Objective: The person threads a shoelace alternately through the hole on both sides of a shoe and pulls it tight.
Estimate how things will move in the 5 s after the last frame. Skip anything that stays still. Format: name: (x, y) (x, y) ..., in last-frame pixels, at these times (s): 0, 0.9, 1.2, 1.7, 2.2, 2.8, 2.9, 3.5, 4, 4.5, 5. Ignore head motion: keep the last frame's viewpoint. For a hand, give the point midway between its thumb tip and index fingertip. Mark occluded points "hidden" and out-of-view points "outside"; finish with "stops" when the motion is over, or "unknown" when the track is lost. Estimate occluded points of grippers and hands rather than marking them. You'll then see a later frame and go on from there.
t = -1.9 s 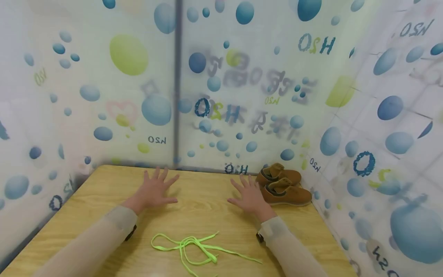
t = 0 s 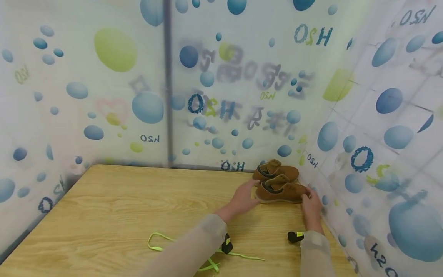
brown suede shoe: (282, 192) (278, 193) (270, 196) (256, 199) (240, 200) (221, 200) (217, 200) (207, 200) stops
left hand: (256, 190) (255, 189) (246, 190) (231, 192) (215, 192) (193, 192) (191, 192) (179, 191) stops
right hand: (303, 191) (298, 195) (290, 199) (278, 202) (264, 202) (246, 202) (244, 203) (232, 202) stops

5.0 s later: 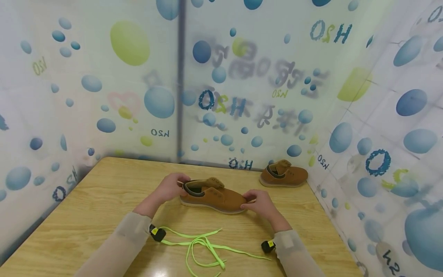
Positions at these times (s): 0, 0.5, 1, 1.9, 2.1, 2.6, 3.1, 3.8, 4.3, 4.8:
neon green shoelace: (201, 244) (201, 244) (201, 244) (202, 241) (202, 240) (199, 239) (198, 236) (198, 234) (198, 234) (195, 235)
left hand: (185, 187) (184, 187) (197, 182) (215, 196) stops
right hand: (237, 202) (238, 201) (224, 212) (215, 234) (215, 233) (220, 216) (231, 192) (245, 182) (226, 192) (220, 198)

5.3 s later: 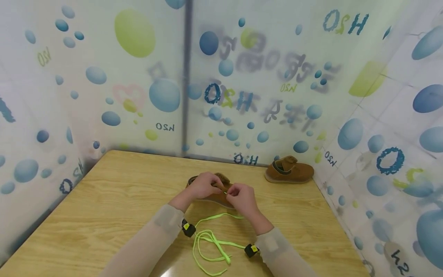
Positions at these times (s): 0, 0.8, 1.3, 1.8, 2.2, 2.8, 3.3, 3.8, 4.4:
left hand: (219, 190) (218, 190) (218, 186) (221, 187) (221, 189) (221, 189) (222, 187) (222, 182) (223, 181)

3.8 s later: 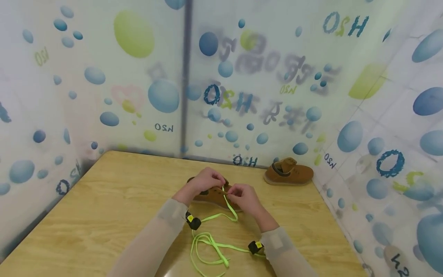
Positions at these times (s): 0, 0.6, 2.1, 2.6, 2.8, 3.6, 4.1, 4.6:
neon green shoelace: (208, 238) (208, 238) (208, 238) (208, 238) (208, 238) (212, 234) (215, 226) (220, 223)
left hand: (221, 183) (222, 182) (221, 175) (215, 167) (212, 163) (195, 146) (182, 138) (177, 134)

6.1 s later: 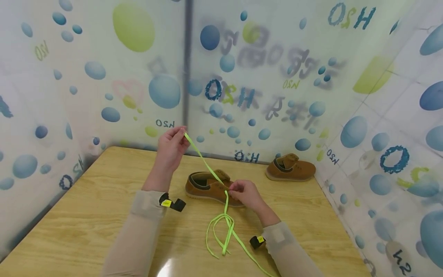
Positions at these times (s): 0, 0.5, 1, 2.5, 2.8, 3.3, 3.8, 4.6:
brown suede shoe: (216, 189) (215, 189) (217, 193) (222, 198) stops
left hand: (181, 129) (176, 126) (210, 148) (221, 184) stops

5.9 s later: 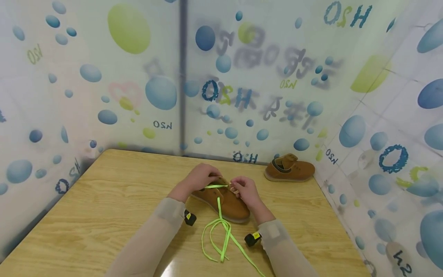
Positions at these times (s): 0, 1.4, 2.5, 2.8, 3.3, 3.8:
right hand: (228, 183) (254, 169) (254, 169) (255, 169) (267, 166) (277, 164)

